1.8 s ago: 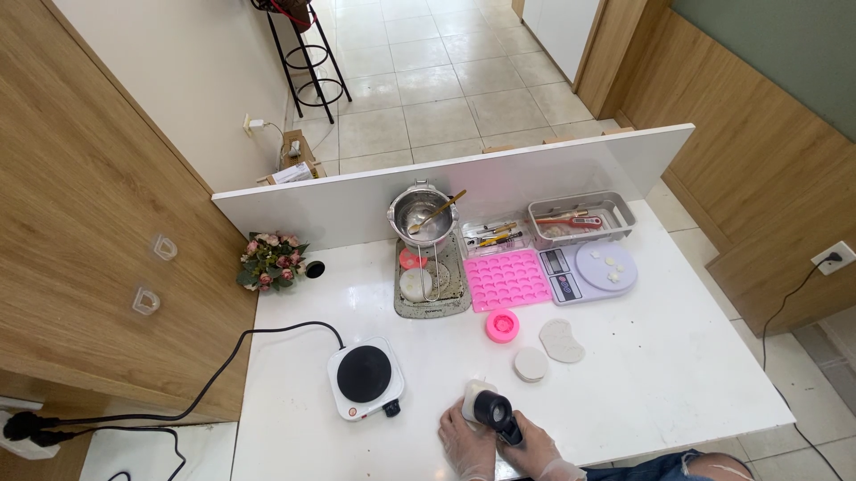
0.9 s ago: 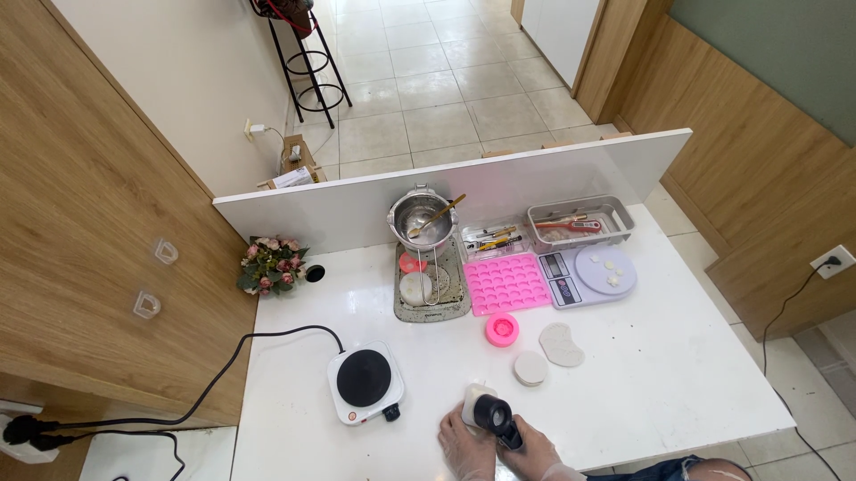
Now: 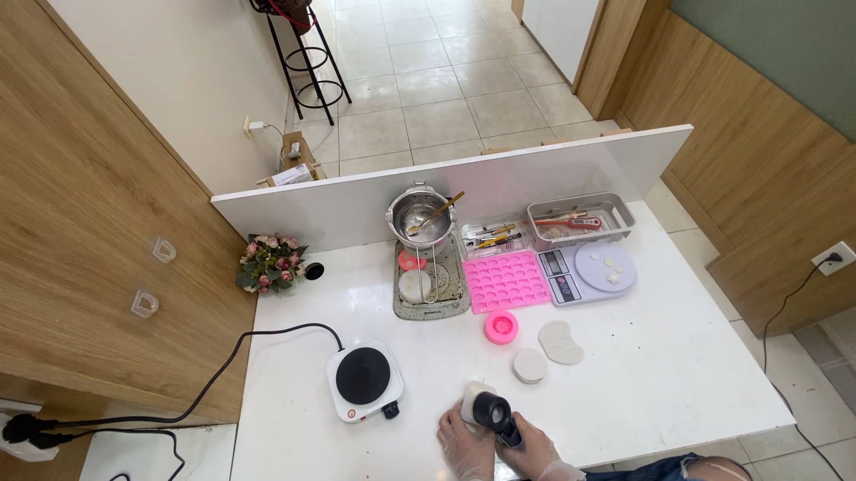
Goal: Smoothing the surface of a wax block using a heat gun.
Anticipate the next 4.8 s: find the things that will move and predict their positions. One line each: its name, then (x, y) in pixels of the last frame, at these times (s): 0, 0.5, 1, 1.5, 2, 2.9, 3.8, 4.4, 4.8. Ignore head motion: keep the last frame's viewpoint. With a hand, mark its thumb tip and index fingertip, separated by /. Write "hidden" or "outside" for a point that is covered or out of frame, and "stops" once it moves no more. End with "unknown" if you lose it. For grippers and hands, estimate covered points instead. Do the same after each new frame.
black handheld blower gun: (495, 416) (494, 415) (519, 394) (643, 375) (510, 391) (495, 413) (498, 418) (499, 419) (530, 408)
left hand: (491, 432)/(461, 404) (491, 431)/(462, 404) (494, 413)/(459, 402) (493, 414)/(458, 404) (496, 415)/(463, 404) (497, 429)/(463, 408) stops
right hand: (500, 446)/(502, 432) (499, 446)/(501, 432) (511, 418)/(519, 394) (603, 381)/(624, 378) (511, 425)/(512, 399) (510, 447)/(505, 425) (501, 449)/(509, 431) (501, 457)/(510, 436) (521, 446)/(528, 428)

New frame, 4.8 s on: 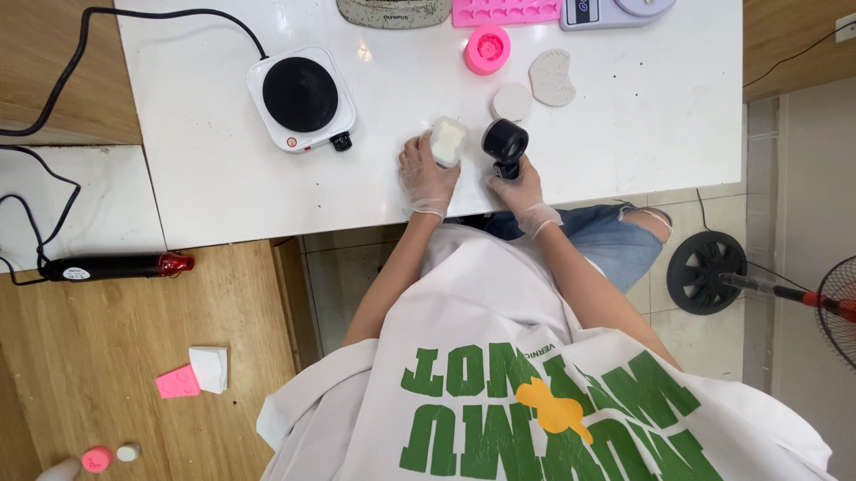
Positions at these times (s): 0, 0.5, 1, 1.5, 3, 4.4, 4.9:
black handheld blower gun: (506, 144) (494, 158) (497, 153) (494, 156) (489, 159) (508, 145) (494, 155)
left hand: (459, 167)/(432, 134) (438, 151)/(470, 119) (474, 167)/(434, 123) (462, 170)/(459, 117) (472, 176)/(451, 116) (468, 163)/(455, 123) (471, 149)/(451, 123)

